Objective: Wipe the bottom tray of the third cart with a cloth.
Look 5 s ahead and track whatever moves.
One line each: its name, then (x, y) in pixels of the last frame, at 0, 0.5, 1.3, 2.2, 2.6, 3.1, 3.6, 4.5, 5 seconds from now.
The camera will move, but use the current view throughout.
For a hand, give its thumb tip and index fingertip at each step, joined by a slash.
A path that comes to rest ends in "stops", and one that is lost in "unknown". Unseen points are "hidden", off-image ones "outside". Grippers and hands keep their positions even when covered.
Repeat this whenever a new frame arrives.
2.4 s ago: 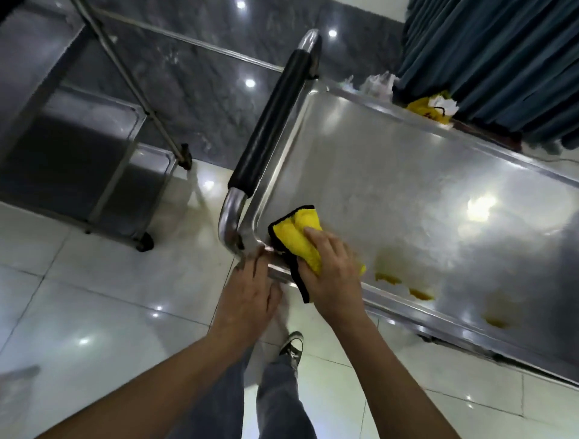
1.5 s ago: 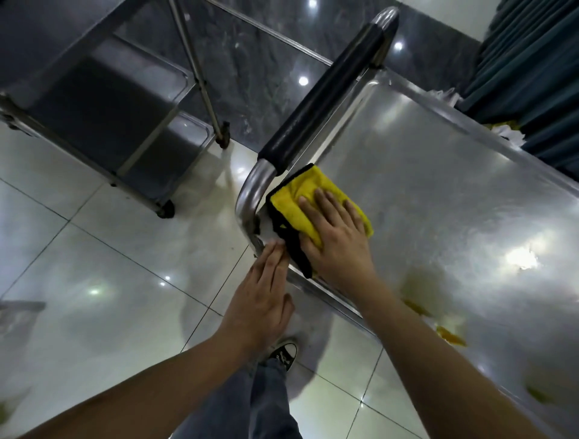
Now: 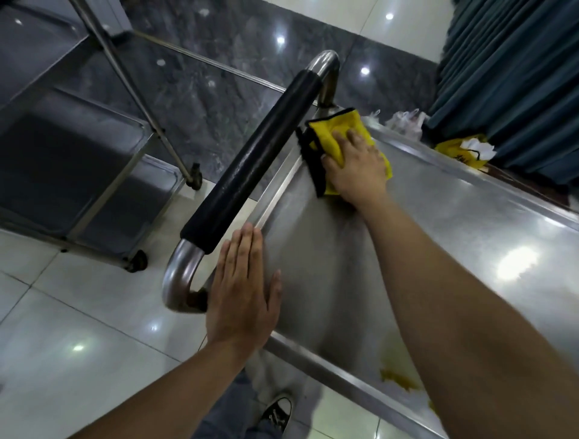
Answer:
yellow cloth with black trim: (344, 152) (304, 219) (312, 272) (327, 279) (348, 262) (473, 392) (387, 342) (444, 262) (419, 250)
left hand: (278, 267)/(253, 230) (275, 268)/(255, 231) (276, 268)/(248, 229) (278, 266)/(252, 227) (279, 266)/(256, 227) (282, 270)/(262, 231) (280, 267)/(263, 231) (280, 270)/(263, 234) (289, 275)/(270, 237)
right hand: (326, 159)/(338, 135) (293, 230)/(299, 197) (293, 292)/(304, 253) (305, 296)/(321, 259) (323, 271)/(347, 242) (443, 388)/(479, 367) (363, 354)/(387, 318) (415, 272)/(435, 244) (395, 259)/(411, 230)

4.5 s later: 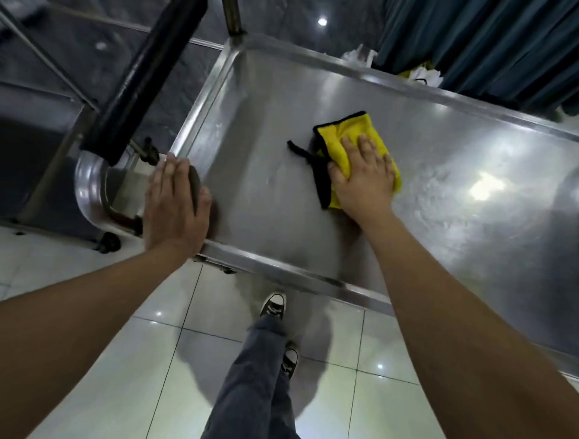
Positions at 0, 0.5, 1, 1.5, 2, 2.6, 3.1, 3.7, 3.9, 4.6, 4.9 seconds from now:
yellow cloth with black trim: (354, 159) (330, 153) (336, 135) (354, 127) (409, 102) (416, 164) (397, 220) (515, 301) (515, 300) (519, 258) (516, 239)
left hand: (200, 187)/(180, 159) (208, 190)/(187, 160) (318, 225)/(305, 189) (317, 226)/(306, 191) (319, 225)/(306, 190) (320, 226)/(308, 192) (318, 224)/(305, 192) (379, 257)/(375, 221) (452, 295)/(460, 260) (445, 299)/(450, 261) (437, 298)/(440, 261)
right hand: (329, 173)/(345, 145) (310, 164)/(323, 136) (316, 140)/(330, 116) (336, 135)/(350, 112) (384, 108)/(403, 92) (397, 163)/(419, 143) (375, 226)/(396, 201) (486, 298)/(515, 279) (488, 297)/(518, 278) (490, 253)/(514, 234) (496, 243)/(519, 220)

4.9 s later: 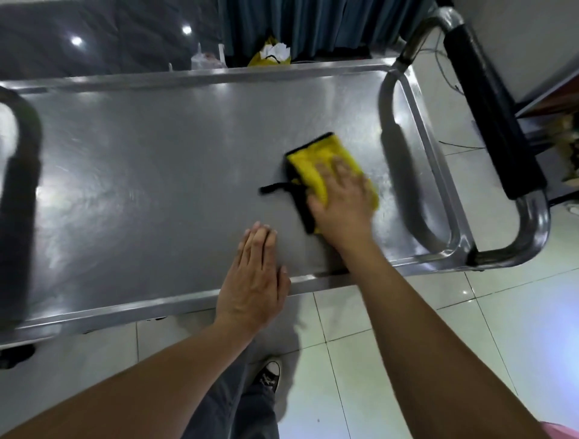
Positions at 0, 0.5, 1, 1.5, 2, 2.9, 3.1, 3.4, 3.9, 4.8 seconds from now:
yellow cloth with black trim: (328, 182) (306, 165) (353, 147) (358, 150) (342, 90) (285, 104) (306, 132) (327, 94) (402, 122) (410, 218)
left hand: (279, 267)/(268, 233) (283, 267)/(271, 235) (282, 270)/(269, 241) (322, 216)/(311, 181) (329, 214)/(319, 181) (320, 210)/(312, 178) (319, 212)/(311, 185) (321, 203)/(315, 174) (324, 196)/(316, 170) (317, 248)/(306, 220)
right hand: (314, 193)/(325, 163) (279, 176)/(292, 148) (332, 157)/(351, 128) (339, 162)/(357, 133) (323, 100)/(340, 76) (269, 125)/(272, 99) (295, 150)/(295, 123) (310, 109)/(316, 85) (383, 136)/(401, 115) (404, 222)/(419, 204)

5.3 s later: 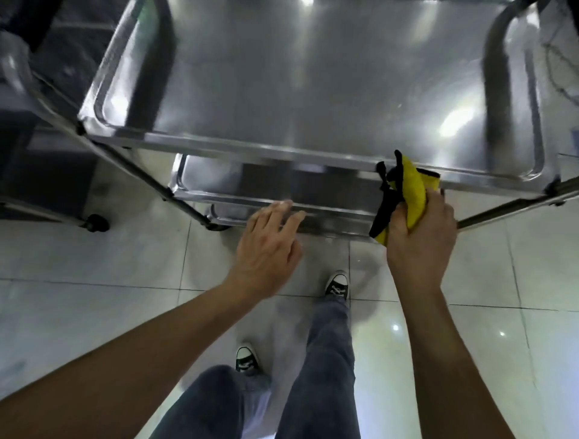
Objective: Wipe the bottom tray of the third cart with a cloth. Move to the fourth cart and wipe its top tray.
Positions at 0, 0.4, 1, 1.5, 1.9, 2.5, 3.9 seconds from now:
yellow cloth with black trim: (405, 198) (328, 239) (285, 180) (245, 190) (208, 163) (206, 181) (258, 195)
left hand: (291, 240)/(294, 216) (259, 259)/(259, 240) (228, 203)/(223, 189) (201, 205)/(194, 195) (197, 213)/(186, 198) (195, 214)/(187, 200) (199, 214)/(190, 204)
right hand: (399, 209)/(416, 193) (328, 240)/(337, 227) (282, 183)/(288, 168) (238, 194)/(236, 178) (196, 168)/(195, 153) (200, 189)/(198, 176) (248, 198)/(254, 188)

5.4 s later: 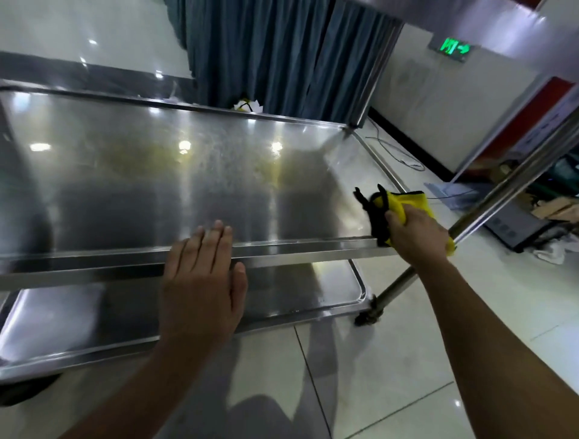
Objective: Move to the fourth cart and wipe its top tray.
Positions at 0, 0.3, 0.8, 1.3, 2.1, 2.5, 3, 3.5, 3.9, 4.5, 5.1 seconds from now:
yellow cloth with black trim: (405, 217) (254, 203) (333, 195) (280, 184) (170, 163) (146, 131) (157, 145) outside outside (71, 115) (120, 108)
left hand: (232, 260)/(219, 231) (227, 260)/(215, 233) (226, 256)/(219, 231) (226, 256)/(219, 231) (7, 222)/outside outside outside outside outside outside outside
right hand: (384, 213)/(389, 217) (240, 210)/(241, 190) (315, 190)/(326, 184) (268, 187)/(278, 173) (158, 170)/(164, 151) (119, 130)/(140, 123) (122, 146)/(143, 137) outside outside (57, 123)/(73, 115) (95, 108)/(117, 107)

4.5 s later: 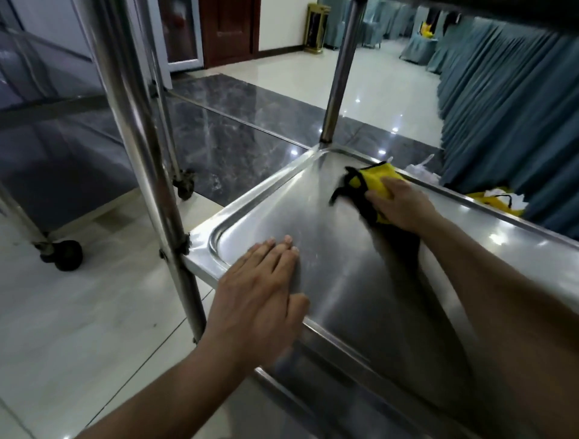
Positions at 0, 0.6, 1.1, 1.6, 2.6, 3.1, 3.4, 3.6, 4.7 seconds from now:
yellow cloth with black trim: (378, 191) (418, 194) (485, 236) (516, 296) (576, 264) (516, 263) outside outside outside
left hand: (299, 293)/(296, 250) (296, 290)/(292, 256) (298, 290)/(290, 255) (297, 288)/(290, 276) (542, 421)/(525, 338) (540, 419)/(516, 338) (532, 412)/(495, 345) outside outside
right hand: (367, 195)/(377, 190) (399, 190)/(412, 190) (450, 223)/(463, 224) (493, 294)/(508, 284) (549, 255)/(560, 256) (504, 266)/(515, 251) outside outside outside

